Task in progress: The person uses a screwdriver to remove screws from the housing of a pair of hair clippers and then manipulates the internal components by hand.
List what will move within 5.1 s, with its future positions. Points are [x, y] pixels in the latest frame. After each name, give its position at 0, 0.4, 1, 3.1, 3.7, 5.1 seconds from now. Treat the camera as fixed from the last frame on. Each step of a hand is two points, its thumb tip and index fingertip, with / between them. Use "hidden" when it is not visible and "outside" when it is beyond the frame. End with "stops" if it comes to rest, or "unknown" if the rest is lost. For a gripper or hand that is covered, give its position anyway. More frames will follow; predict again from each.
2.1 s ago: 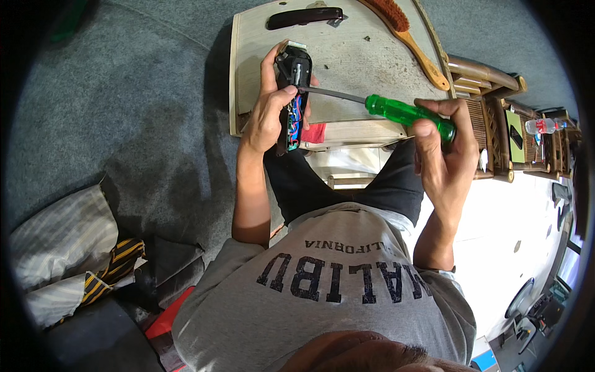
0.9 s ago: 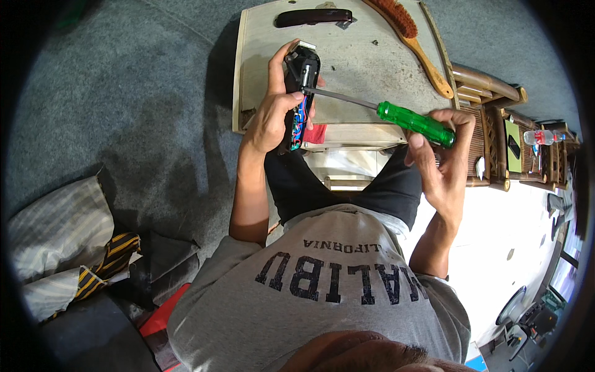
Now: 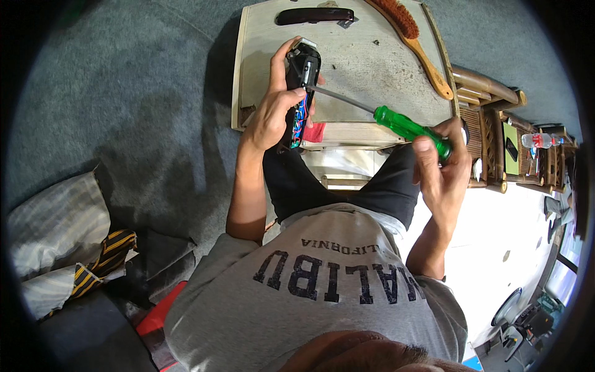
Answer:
black hair clipper body: [299, 93] [297, 94] [299, 95] [283, 91] [284, 91] [293, 93]
left hand: [298, 93]/[296, 40] [296, 93]/[295, 39] [299, 96]/[303, 43] [298, 93]/[278, 41] [300, 92]/[279, 40] [307, 97]/[292, 43]
right hand: [413, 130]/[425, 130] [413, 129]/[430, 122] [414, 135]/[432, 127] [385, 136]/[396, 126] [384, 136]/[395, 126] [393, 139]/[403, 119]

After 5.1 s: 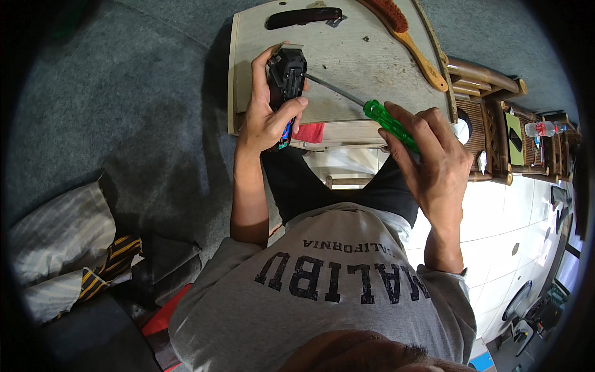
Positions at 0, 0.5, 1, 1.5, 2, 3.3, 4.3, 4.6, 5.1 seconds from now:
green-handled screwdriver: [372, 109] [375, 110] [371, 109] [369, 108] [378, 108] [366, 127] [367, 129] [358, 131] [357, 131]
right hand: [387, 135]/[396, 114] [389, 132]/[399, 113] [383, 132]/[393, 112] [381, 132]/[392, 112] [389, 129]/[399, 108] [369, 138]/[367, 120] [369, 135]/[363, 125] [359, 140]/[356, 120] [358, 140]/[355, 118]

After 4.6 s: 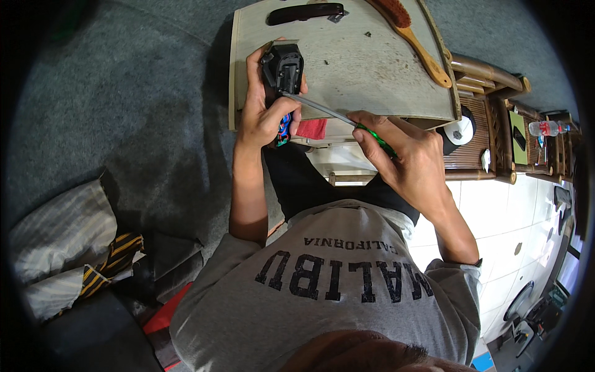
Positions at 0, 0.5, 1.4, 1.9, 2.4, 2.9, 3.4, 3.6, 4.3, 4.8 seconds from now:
black hair clipper body: [282, 90] [283, 90] [288, 90] [287, 90] [288, 90] [288, 90] [293, 90] [295, 89] [297, 90] [271, 83]
green-handled screwdriver: [359, 127] [358, 128] [366, 129] [366, 118] [366, 115] [366, 115] [369, 118] [373, 121] [378, 120] [411, 56]
left hand: [294, 98]/[276, 40] [294, 98]/[276, 41] [298, 97]/[285, 42] [299, 96]/[283, 42] [299, 97]/[283, 42] [299, 95]/[283, 41] [302, 98]/[294, 43] [303, 99]/[296, 43] [304, 99]/[301, 45] [246, 60]/[282, 50]
right hand: [360, 137]/[357, 117] [359, 137]/[356, 114] [370, 131]/[359, 122] [366, 128]/[362, 108] [366, 131]/[360, 102] [366, 132]/[361, 101] [376, 130]/[366, 102] [373, 131]/[370, 116] [375, 111]/[368, 124] [384, 50]/[389, 59]

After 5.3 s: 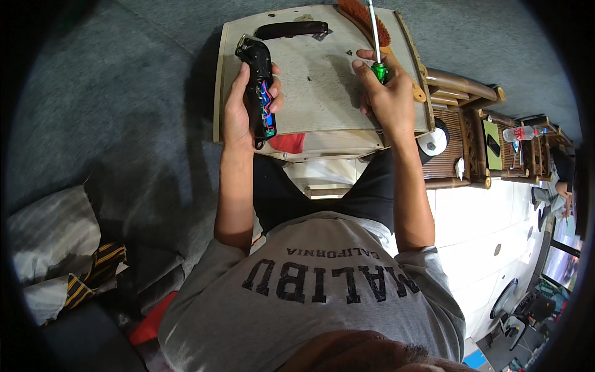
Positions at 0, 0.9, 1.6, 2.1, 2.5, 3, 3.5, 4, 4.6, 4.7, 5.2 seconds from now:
black hair clipper body: [258, 91] [251, 95] [251, 95] [251, 96] [252, 95] [255, 95] [255, 96] [256, 95] [247, 98] [245, 100] [257, 97]
green-handled screwdriver: [379, 69] [383, 68] [317, 25] [316, 29] [343, 44] [326, 111] [308, 119] [301, 121] [303, 121] [296, 123] [305, 122]
maroon clipper housing cover: [292, 29] [292, 29] [292, 29] [290, 28] [286, 16] [274, 76] [265, 90] [262, 95] [253, 99] [250, 101] [262, 98]
left hand: [240, 66]/[269, 54] [223, 62]/[274, 56] [225, 60]/[278, 57] [223, 60]/[274, 57] [222, 63]/[273, 55] [230, 65]/[260, 60] [233, 65]/[272, 58] [243, 67]/[272, 62] [230, 70]/[265, 59] [225, 73]/[264, 62] [232, 74]/[276, 68]
right hand: [357, 63]/[359, 60] [359, 61]/[359, 65] [308, 33]/[312, 12] [309, 33]/[310, 17] [309, 40]/[325, 24] [290, 108]/[309, 88] [272, 129]/[292, 107] [265, 128]/[287, 105] [274, 119]/[281, 112] [267, 122]/[275, 115] [270, 125]/[279, 117]

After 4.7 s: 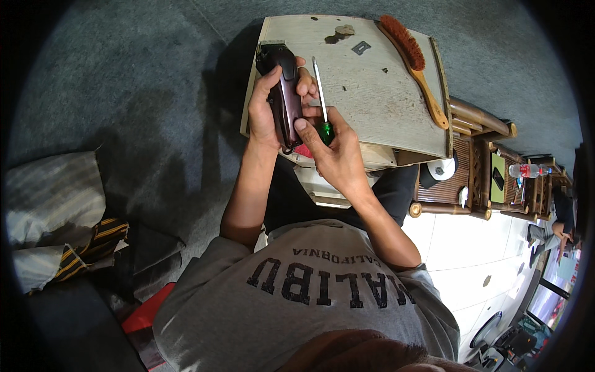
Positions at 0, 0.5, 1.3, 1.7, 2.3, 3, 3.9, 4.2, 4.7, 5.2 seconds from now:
black hair clipper body: [281, 97] [294, 96] [294, 99] [294, 100] [301, 99] [305, 97] [300, 97] [302, 98] [312, 102] [329, 105]
green-handled screwdriver: [326, 128] [336, 129] [401, 109] [409, 89] [399, 75] [403, 76] [402, 77] [398, 74] [401, 69] [390, 93]
maroon clipper housing cover: [286, 99] [299, 98] [296, 101] [295, 101] [302, 102] [308, 101] [303, 100] [304, 101] [314, 105] [332, 109]
left hand: [267, 66]/[305, 64] [274, 68]/[317, 72] [261, 61]/[313, 75] [270, 60]/[319, 79] [287, 64]/[326, 74] [296, 65]/[327, 72] [286, 59]/[320, 70] [293, 60]/[324, 73] [309, 72]/[336, 80] [350, 98]/[346, 90]
right hand: [299, 122]/[305, 117] [303, 126]/[310, 120] [382, 90]/[380, 101] [397, 83]/[405, 82] [389, 76]/[395, 70] [393, 76]/[396, 71] [391, 75]/[395, 71] [382, 73]/[392, 67] [387, 65]/[396, 61] [359, 79]/[355, 75]

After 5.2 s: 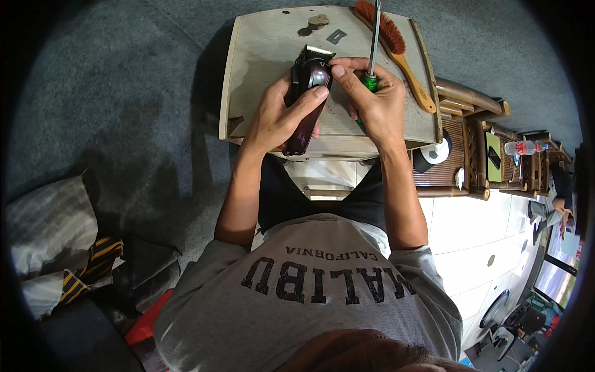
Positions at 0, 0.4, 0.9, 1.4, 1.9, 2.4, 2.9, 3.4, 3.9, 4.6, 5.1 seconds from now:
black hair clipper body: [306, 100] [306, 100] [308, 100] [310, 100] [301, 97] [274, 96] [283, 96] [288, 96] [289, 96] [302, 92] [302, 92]
green-handled screwdriver: [370, 81] [372, 82] [373, 85] [371, 81] [358, 74] [389, 84] [378, 101] [379, 101] [379, 102] [396, 109] [395, 113]
maroon clipper housing cover: [309, 104] [310, 104] [313, 103] [313, 102] [305, 100] [279, 99] [290, 98] [295, 98] [295, 96] [310, 92] [310, 92]
left hand: [327, 90]/[324, 82] [331, 95]/[325, 79] [333, 101]/[326, 79] [332, 109]/[327, 85] [319, 90]/[312, 73] [293, 79]/[281, 66] [307, 85]/[285, 56] [313, 89]/[289, 52] [314, 92]/[291, 57] [322, 98]/[307, 54] [324, 99]/[307, 56]
right hand: [335, 69]/[331, 65] [336, 71]/[334, 67] [337, 73]/[338, 71] [338, 77]/[344, 76] [363, 77]/[355, 62] [393, 93]/[390, 74] [383, 110]/[377, 92] unknown

